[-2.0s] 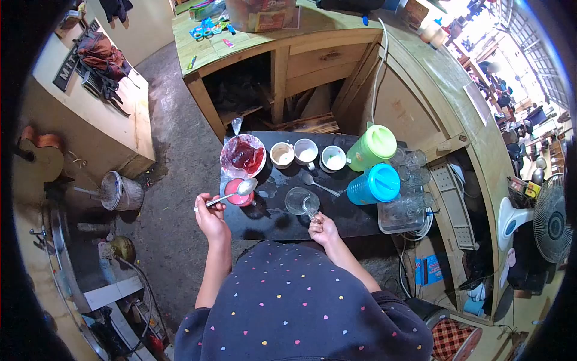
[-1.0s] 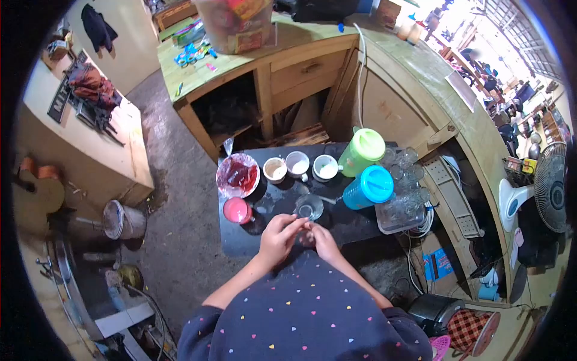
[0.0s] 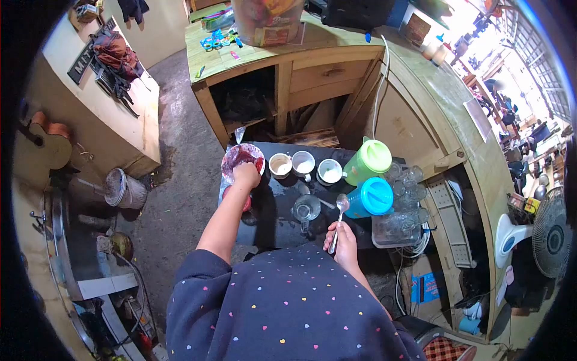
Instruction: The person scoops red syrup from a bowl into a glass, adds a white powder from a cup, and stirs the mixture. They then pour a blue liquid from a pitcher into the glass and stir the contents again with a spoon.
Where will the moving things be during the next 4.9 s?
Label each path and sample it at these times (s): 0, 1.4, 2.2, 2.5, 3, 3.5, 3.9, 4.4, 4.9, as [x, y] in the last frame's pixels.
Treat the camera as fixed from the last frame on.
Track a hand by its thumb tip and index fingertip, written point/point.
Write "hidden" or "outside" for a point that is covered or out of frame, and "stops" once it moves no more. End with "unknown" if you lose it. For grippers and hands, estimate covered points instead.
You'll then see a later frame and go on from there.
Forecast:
long metal spoon: [339, 221] [344, 195] [339, 184] [338, 186] [335, 187] [332, 188] stops
plastic bag of red syrup: [250, 162] [272, 160] [319, 171] [316, 169] [313, 167] [321, 171] [325, 170] [326, 168] [322, 162]
left hand: [255, 173]/[250, 170] [286, 160]/[279, 160] [314, 163]/[313, 171] [324, 174]/[312, 173] [326, 169]/[314, 169] [330, 168]/[315, 169] [332, 168]/[317, 169] [332, 167]/[317, 168] [328, 160]/[313, 163]
right hand: [341, 223]/[331, 229] [347, 205]/[338, 211] [344, 196]/[334, 205] [343, 197]/[333, 206] [341, 198]/[331, 206] [339, 200]/[330, 208] stops

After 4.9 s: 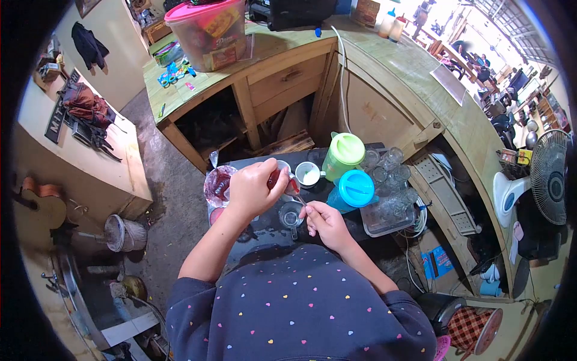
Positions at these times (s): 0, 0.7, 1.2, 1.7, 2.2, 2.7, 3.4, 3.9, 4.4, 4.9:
long metal spoon: [300, 199] [300, 196] [302, 196] [302, 194] [302, 194] [300, 197] [312, 197] [311, 203] [323, 205] [299, 203]
clear glass mug: [291, 215] [291, 215] [291, 215] [291, 215] [291, 215] [291, 215] [291, 215] [291, 215] [281, 214] [287, 203]
plastic bag of red syrup: [273, 179] [271, 172] [272, 177] [277, 184] [271, 180] [264, 176] [227, 175] [229, 190] stops
left hand: [287, 172]/[274, 177] [281, 165]/[268, 172] [283, 169]/[271, 176] [288, 179]/[278, 184] [283, 175]/[274, 180] [276, 172]/[268, 181] [232, 176]/[225, 170] [288, 240]/[286, 239] [277, 217]/[277, 225] [289, 226]/[282, 226]
right hand: [308, 209]/[302, 218] [309, 208]/[303, 217] [311, 206]/[303, 216] [312, 204]/[304, 215] [311, 204]/[304, 216] [310, 205]/[303, 217] [320, 206]/[311, 217] [320, 211]/[319, 212] [333, 212]/[330, 211] [311, 208]/[309, 204]

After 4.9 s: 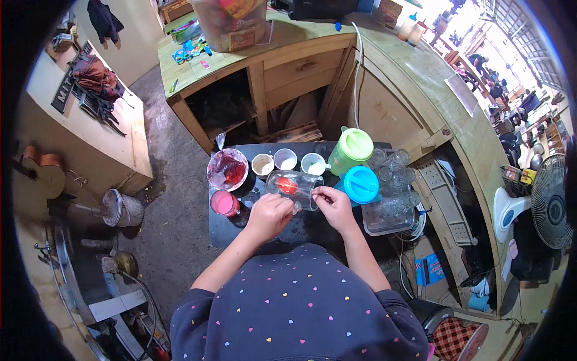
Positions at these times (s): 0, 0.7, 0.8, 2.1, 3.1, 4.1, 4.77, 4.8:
long metal spoon: [304, 191] [301, 176] [299, 174] [310, 176] [306, 179] [311, 185] [304, 183] [304, 183]
clear glass mug: [294, 189] [292, 180] [294, 179] [286, 165] [294, 175] [297, 177] [298, 182] [299, 183]
left hand: [292, 213]/[285, 212] [285, 205]/[272, 204] [281, 205]/[271, 203] [279, 193]/[275, 189] [289, 203]/[281, 203] [294, 203]/[287, 203] [290, 207]/[284, 206] [292, 208]/[286, 207]
right hand: [316, 198]/[313, 194] [330, 189]/[328, 183] [326, 185]/[321, 179] [331, 181]/[321, 181] [322, 192]/[314, 186] [327, 193]/[318, 187] [321, 188]/[312, 188] [320, 188]/[310, 187]

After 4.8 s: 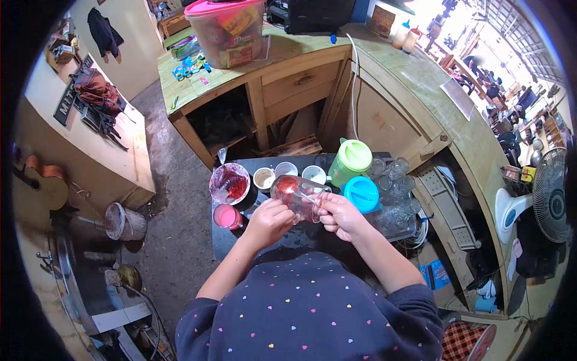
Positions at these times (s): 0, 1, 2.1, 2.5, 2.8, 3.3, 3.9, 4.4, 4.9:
long metal spoon: [305, 197] [301, 201] [304, 203] [325, 187] [325, 193] [313, 191] [304, 191] stops
clear glass mug: [299, 197] [294, 192] [284, 183] [284, 184] [286, 189] [291, 192] stops
left hand: [294, 221]/[287, 220] [290, 216]/[281, 217] [280, 209]/[274, 207] [279, 208]/[272, 208] [280, 211]/[264, 210] [285, 216]/[271, 217] stops
right hand: [320, 201]/[311, 201] [318, 206]/[312, 202] [324, 206]/[318, 203] [339, 193]/[329, 196] [347, 198]/[345, 194] [330, 192]/[325, 191] [319, 203]/[314, 195] [316, 202]/[312, 194] [320, 203]/[321, 194]

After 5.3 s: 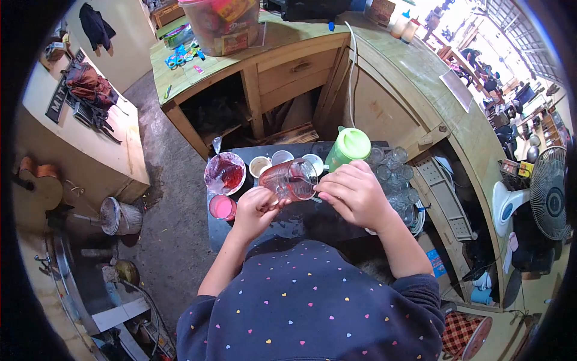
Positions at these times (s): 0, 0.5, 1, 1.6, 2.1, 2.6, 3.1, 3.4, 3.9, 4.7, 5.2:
long metal spoon: [308, 181] [299, 182] [315, 172] [316, 165] [331, 165] [317, 166] [317, 166] [310, 179] [319, 174] [333, 182] [330, 181]
clear glass mug: [288, 180] [288, 179] [288, 173] [287, 170] [292, 170] [299, 173] [289, 169] [291, 167] [293, 171] [268, 168] [265, 169]
left hand: [281, 204]/[266, 207] [283, 203]/[268, 205] [282, 199]/[266, 203] [285, 194]/[268, 201] [288, 195]/[274, 201] [295, 199]/[278, 203] [285, 194]/[270, 202] [290, 194]/[278, 199] [291, 197]/[279, 201] [269, 192]/[260, 199] [268, 194]/[257, 202]
right hand: [323, 198]/[323, 188] [311, 197]/[310, 189] [328, 180]/[329, 172] [336, 169]/[333, 168] [352, 162]/[352, 164] [317, 165]/[322, 161] [325, 169]/[330, 168] [311, 178]/[315, 174] [323, 172]/[330, 171] [374, 191]/[357, 188] [351, 180]/[345, 181]

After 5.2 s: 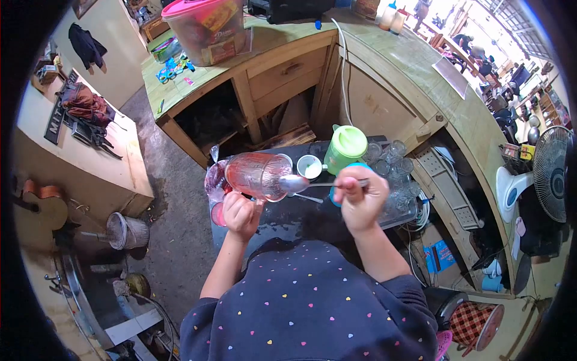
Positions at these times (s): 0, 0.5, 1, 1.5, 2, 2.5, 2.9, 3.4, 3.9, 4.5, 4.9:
long metal spoon: [320, 184] [322, 185] [323, 178] [329, 182] [310, 202] [307, 206] [306, 204] [306, 199] [313, 180] [290, 193] [294, 182]
clear glass mug: [260, 176] [260, 176] [269, 179] [274, 187] [287, 192] [287, 193] [286, 193] [279, 190] [265, 182] [276, 186] [279, 186]
left hand: [264, 200]/[254, 208] [266, 202]/[256, 208] [274, 203]/[264, 208] [278, 210]/[269, 214] [289, 216]/[282, 218] [288, 219]/[286, 217] [288, 219]/[283, 220] [284, 213]/[276, 217] [262, 204]/[247, 212] [272, 209]/[257, 216] [276, 211]/[259, 215]
right hand: [341, 182]/[336, 183] [372, 157]/[353, 171] [367, 161]/[352, 173] [370, 174]/[355, 183] [323, 203]/[316, 209] [321, 206]/[310, 209] [320, 207]/[311, 208] [320, 205]/[311, 207] [347, 185]/[344, 177] [312, 200]/[307, 191] [314, 192]/[314, 186]

